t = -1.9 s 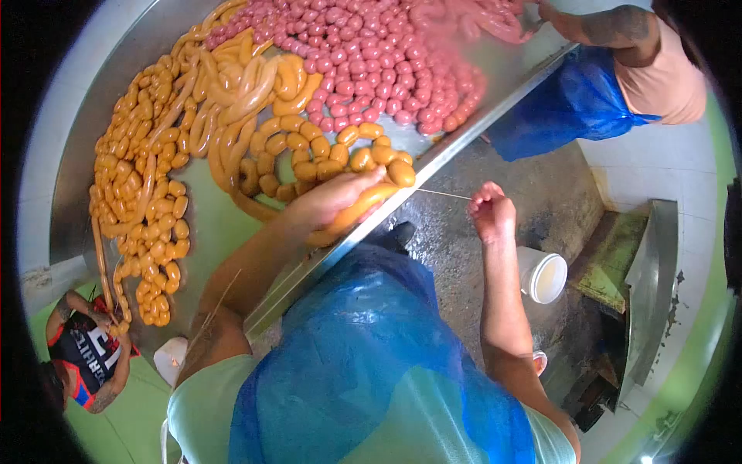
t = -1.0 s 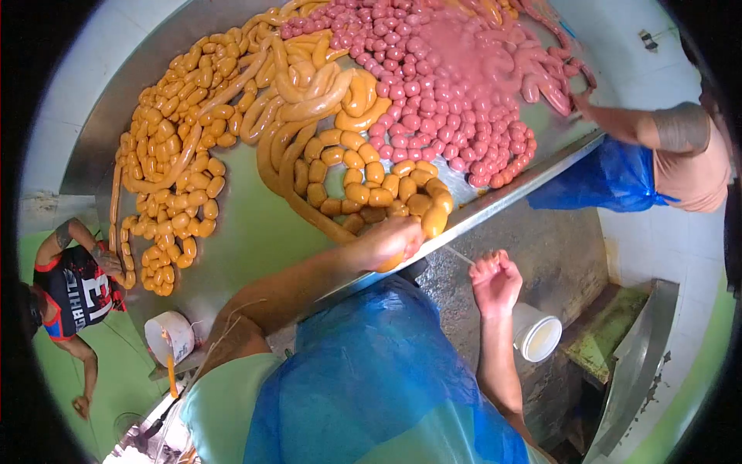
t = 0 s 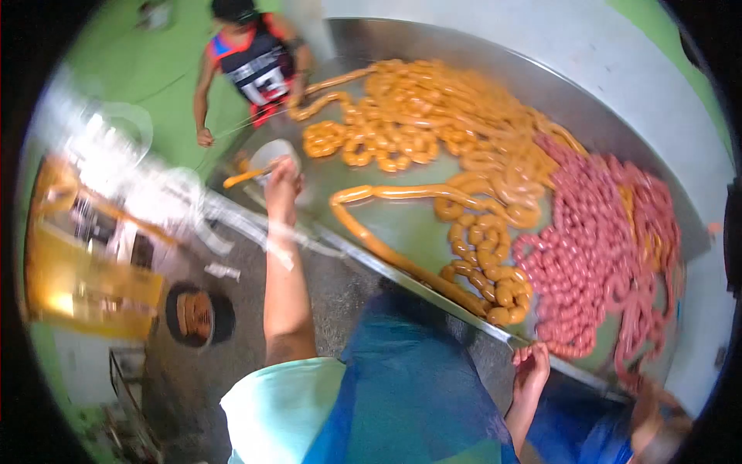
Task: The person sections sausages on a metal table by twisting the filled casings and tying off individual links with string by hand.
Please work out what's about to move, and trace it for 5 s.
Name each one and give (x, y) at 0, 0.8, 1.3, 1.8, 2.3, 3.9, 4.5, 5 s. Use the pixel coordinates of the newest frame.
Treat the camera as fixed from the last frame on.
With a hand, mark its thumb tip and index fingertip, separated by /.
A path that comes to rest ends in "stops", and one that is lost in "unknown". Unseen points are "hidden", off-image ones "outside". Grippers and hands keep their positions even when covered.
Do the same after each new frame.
long orange sausage strand, partly tied into links: (470, 290) (470, 290) (470, 290) (470, 290) (470, 290) (484, 326) (448, 307) (451, 326)
white tying string: (514, 343) (511, 343) (513, 319) (509, 315) (494, 302) (496, 363) hidden hidden
white tying string: hidden (268, 155) (407, 263) (417, 259) (376, 255) (521, 435) (488, 406) (464, 329)
bundle of white strings: (133, 180) (226, 47) (198, 136) (198, 136) (198, 136) hidden hidden hidden
left hand: (292, 165)/(293, 161) (324, 223)/(336, 208) (504, 336)/(512, 334) (504, 317)/(505, 313) (490, 298)/(488, 304) (486, 337)/(479, 326) (473, 296)/(469, 307) (472, 320)/(460, 329)
right hand: (539, 344)/(535, 350) (524, 336)/(519, 343) (513, 334)/(515, 322) (512, 325)/(509, 317) (496, 303)/(498, 302) outside outside (460, 313)/(459, 300)

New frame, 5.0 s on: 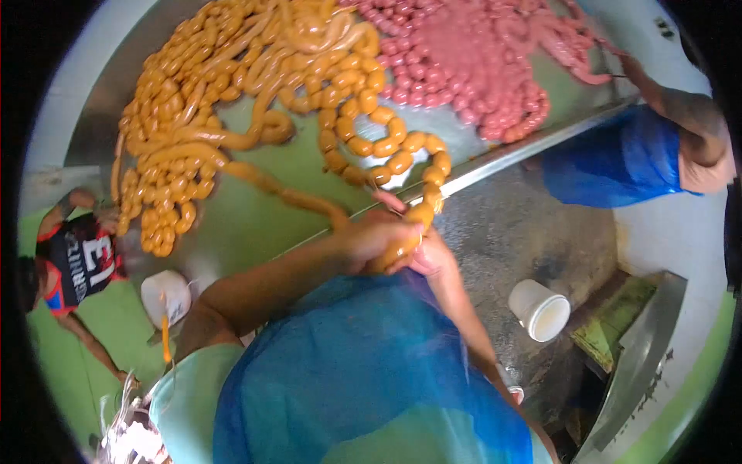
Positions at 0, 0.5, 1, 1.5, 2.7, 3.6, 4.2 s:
long orange sausage strand, partly tied into links: (406, 238) (427, 211) (390, 220) (435, 232) (397, 225) (437, 219) (391, 196)
white tying string: (420, 238) (518, 250) (469, 229) (388, 198) (401, 211) (429, 216) (525, 239)
left hand: (417, 228)/(415, 247) (436, 223)/(415, 228) (389, 211)/(401, 223) (437, 242)/(429, 245) (410, 242)/(418, 245) (442, 235)/(435, 232) (403, 189)/(403, 210)
right hand: (398, 230)/(384, 217) (629, 253)/(629, 246) (549, 245)/(551, 233) (434, 226)/(423, 206) (406, 236)/(394, 209) (448, 243)/(443, 234) (638, 267)/(636, 260)

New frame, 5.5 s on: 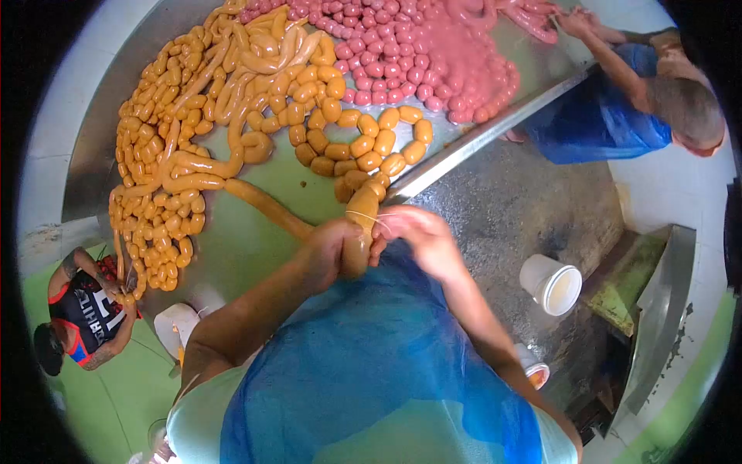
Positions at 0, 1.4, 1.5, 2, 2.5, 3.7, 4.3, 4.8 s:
long orange sausage strand, partly tied into links: (361, 226) (370, 189) (395, 194) (381, 215) (417, 205) (376, 223) (428, 210) (387, 200)
white tying string: (369, 217) (470, 216) (484, 220) (394, 208) (529, 165) (382, 201) (377, 212) (461, 202)
left hand: (365, 223)/(378, 234) (379, 177)/(390, 190) (404, 196)/(396, 213) (382, 206)/(396, 225) (421, 231)/(406, 216) (390, 222)/(401, 239) (430, 227)/(425, 240) (405, 181)/(404, 204)
right hand: (395, 220)/(388, 211) (540, 233)/(542, 230) (560, 221)/(560, 213) (418, 213)/(412, 207) (496, 203)/(487, 192) (398, 232)/(390, 227) (426, 223)/(412, 207) (507, 201)/(507, 197)

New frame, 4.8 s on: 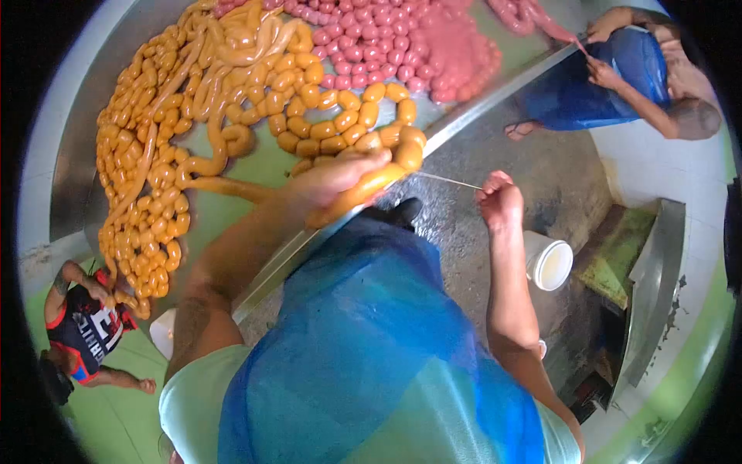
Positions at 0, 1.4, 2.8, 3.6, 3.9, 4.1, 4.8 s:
long orange sausage strand, partly tied into links: (373, 183) (323, 184) (335, 145) (335, 145) (335, 145) (335, 145) (315, 174)
white tying string: (449, 181) (467, 126) (439, 187) (419, 159) (394, 159) (363, 158) (386, 191)
white tying string: hidden hidden (268, 303) (300, 270) (286, 291) (295, 283) (300, 232)
left hand: (391, 162)/(392, 185) (281, 234)/(277, 220) (387, 271)/(377, 265) (416, 168)/(411, 162) (391, 162)/(392, 168) (361, 162)/(365, 161) (174, 145)/(172, 141)
right hand: (495, 178)/(494, 173) (482, 95)/(483, 101) (455, 176)/(451, 173) (436, 165)/(427, 163) (402, 159)/(397, 154) (374, 152)/(373, 155) (411, 208)/(406, 204)

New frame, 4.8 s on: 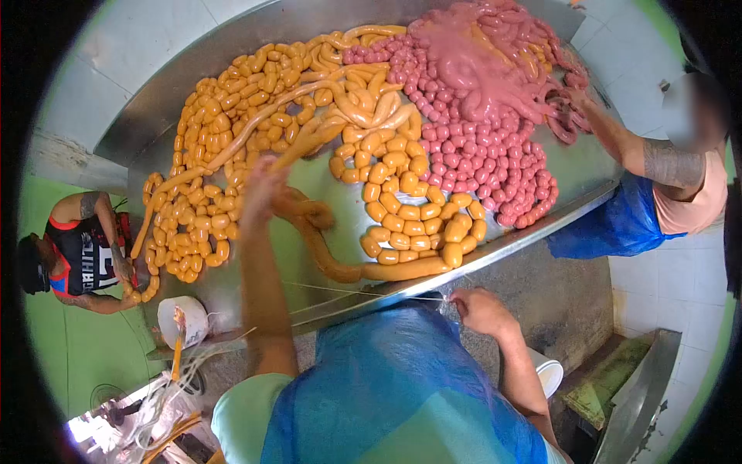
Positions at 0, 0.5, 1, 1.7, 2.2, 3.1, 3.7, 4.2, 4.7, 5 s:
long orange sausage strand, partly tied into links: (388, 249) (395, 250) (388, 249) (382, 255) (378, 260) (444, 269) (409, 290) (437, 296) (399, 270) (443, 286)
white tying string: (448, 287) (477, 279) (484, 271) (484, 270) (486, 270) (499, 288) hidden hidden hidden hidden
white tying string: (365, 293) (447, 318) (539, 308) (544, 310) (546, 312) (575, 314) (469, 303) (435, 286) (522, 316) (458, 309)
left hand: (285, 167)/(283, 162) (325, 135)/(323, 118) (369, 110)/(365, 100) (340, 162)/(339, 167) (316, 196)/(313, 180) (454, 296)/(439, 279) (431, 287)/(436, 301) (460, 322)/(446, 320) (430, 260)/(431, 281) (465, 312)/(454, 305)
right hand: (462, 306)/(458, 301) (534, 323)/(524, 316) (595, 324)/(595, 315) (599, 323)/(598, 314) (600, 326)/(599, 315) (646, 324)/(645, 319) (531, 317)/(529, 313) (464, 314)/(456, 299) (629, 359)/(630, 356) (478, 314)/(472, 302)

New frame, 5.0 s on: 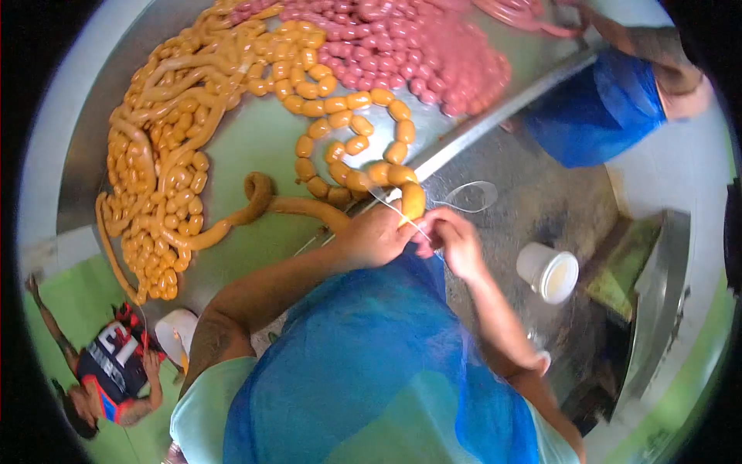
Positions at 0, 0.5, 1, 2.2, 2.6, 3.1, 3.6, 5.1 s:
long orange sausage strand, partly tied into links: (409, 202) (338, 204) (378, 229) (416, 218) (361, 205) (400, 217) (426, 198) (374, 201)
white tying string: (415, 224) (511, 204) (392, 216) (417, 215) (507, 206) (406, 202) (495, 201) (477, 213)
left hand: (421, 225)/(410, 220) (352, 178)/(362, 200) (388, 215)/(399, 233) (427, 220)/(421, 230) (374, 177)/(388, 197) (416, 208)/(421, 233) (430, 202)/(410, 216) (374, 182)/(389, 191)
right hand: (442, 224)/(430, 211) (635, 234)/(637, 229) (375, 230)/(355, 205) (413, 228)/(400, 214) (629, 232)/(628, 231) (395, 215)/(378, 203) (570, 214)/(570, 207) (558, 220)/(556, 222)

